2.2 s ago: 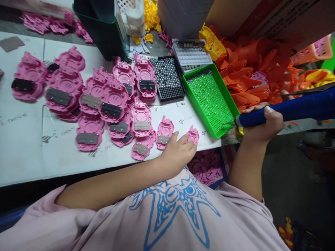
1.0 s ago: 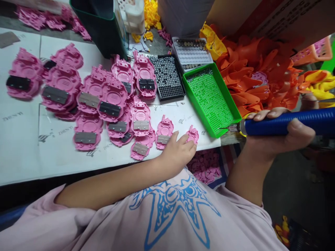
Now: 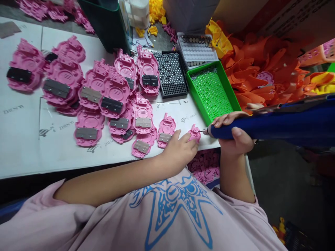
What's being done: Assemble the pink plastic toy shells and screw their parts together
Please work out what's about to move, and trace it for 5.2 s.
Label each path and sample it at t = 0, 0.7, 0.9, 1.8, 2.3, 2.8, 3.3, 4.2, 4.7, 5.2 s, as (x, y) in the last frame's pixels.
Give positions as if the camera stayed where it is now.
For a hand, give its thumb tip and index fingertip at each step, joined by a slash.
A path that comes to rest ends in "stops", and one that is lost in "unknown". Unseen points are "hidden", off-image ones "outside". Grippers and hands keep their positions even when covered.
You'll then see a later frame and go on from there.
blue electric screwdriver: (275, 125) (290, 136) (304, 164) outside (323, 118) outside (329, 119) (326, 120) outside (330, 119)
pink plastic toy shell: (194, 136) (194, 137) (202, 146) hidden hidden hidden hidden hidden hidden hidden
pink plastic toy shell: (166, 131) (166, 131) (166, 131) (177, 131) stops
left hand: (193, 150)/(197, 147) (195, 152)/(197, 147) (195, 167)/(205, 157) (171, 144)/(183, 137) (175, 142)/(182, 136) stops
right hand: (232, 129)/(233, 122) (256, 141)/(257, 127) (304, 175)/(289, 149) (305, 115)/(287, 116) (293, 112)/(276, 114) (307, 118)/(290, 119) (289, 116)/(286, 113) (282, 115)/(275, 117) (293, 117)/(285, 117) (287, 117)/(287, 116)

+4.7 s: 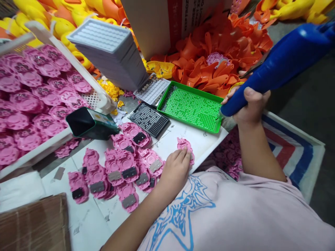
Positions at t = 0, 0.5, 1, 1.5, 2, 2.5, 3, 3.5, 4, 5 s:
blue electric screwdriver: (272, 72) (269, 74) (268, 73) (265, 74) (267, 73) (264, 75) (261, 75) stops
right hand: (245, 90)/(241, 92) (241, 93)/(243, 90) (239, 94)/(239, 95) (238, 93)/(234, 97) (241, 92)/(235, 97) (238, 94)/(235, 95) (238, 95)/(234, 95) (242, 93)/(237, 91) (240, 94)/(238, 91) (243, 93)/(239, 89)

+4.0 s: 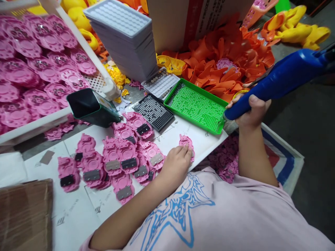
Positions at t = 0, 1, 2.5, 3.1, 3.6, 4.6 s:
blue electric screwdriver: (272, 82) (273, 82) (279, 96) (259, 122) (248, 118) (221, 113)
left hand: (191, 161)/(192, 151) (191, 161)/(192, 151) (193, 161)/(192, 151) (192, 153)/(191, 155) (190, 154)/(186, 154) (190, 158)/(191, 156)
right hand: (250, 99)/(248, 96) (253, 97)/(249, 94) (271, 98)/(261, 92) (278, 137)/(243, 111) (245, 134)/(224, 114) (196, 139)/(188, 122)

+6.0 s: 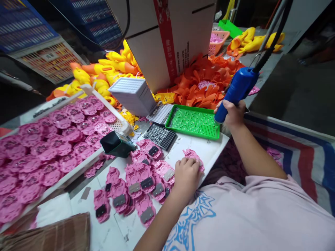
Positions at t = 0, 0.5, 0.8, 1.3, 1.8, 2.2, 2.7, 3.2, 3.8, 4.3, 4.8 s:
blue electric screwdriver: (236, 93) (232, 95) (243, 91) (205, 117) (200, 121) (190, 129) (209, 125) (224, 107) (238, 89) (225, 90) (227, 87)
pink plastic toy shell: (166, 172) (166, 172) (166, 172) (166, 172) (166, 172) (166, 172) (166, 172) (166, 172) (192, 161) stops
left hand: (201, 172)/(199, 166) (201, 172)/(199, 167) (201, 173)/(199, 167) (202, 172)/(199, 166) (203, 171)/(199, 166) (203, 171)/(199, 166) (201, 170)/(200, 166) (206, 178)/(198, 165) (201, 175)/(201, 167) stops
right hand: (222, 100)/(221, 104) (221, 102)/(221, 104) (230, 97)/(228, 102) (197, 127)/(191, 123) (191, 131)/(188, 126) (178, 145)/(179, 136) (199, 136)/(197, 133) unknown

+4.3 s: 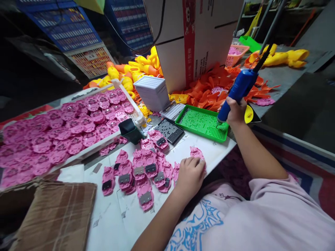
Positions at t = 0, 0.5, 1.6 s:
blue electric screwdriver: (237, 93) (240, 90) (216, 115)
right hand: (227, 97)/(228, 100) (232, 93)/(231, 96) (206, 123)/(204, 122)

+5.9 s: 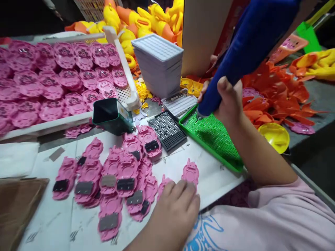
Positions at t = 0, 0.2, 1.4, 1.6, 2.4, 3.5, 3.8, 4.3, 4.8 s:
blue electric screwdriver: (246, 52) (225, 81) (211, 99) (209, 101) (207, 97) (189, 134) (185, 136) (199, 132) (217, 126)
pink plastic toy shell: (190, 176) (192, 172) (185, 164) (185, 164) (185, 164) (185, 163) (185, 163) (186, 163) (196, 173)
left hand: (190, 202)/(196, 196) (194, 191)/(198, 186) (189, 180)/(192, 173) (188, 179)/(192, 172) (190, 181)/(192, 172) (189, 178)/(193, 171) (190, 177)/(193, 171) (191, 181)/(193, 174) (198, 194)/(202, 184)
right hand: (224, 76)/(216, 75) (221, 85)/(210, 78) unknown

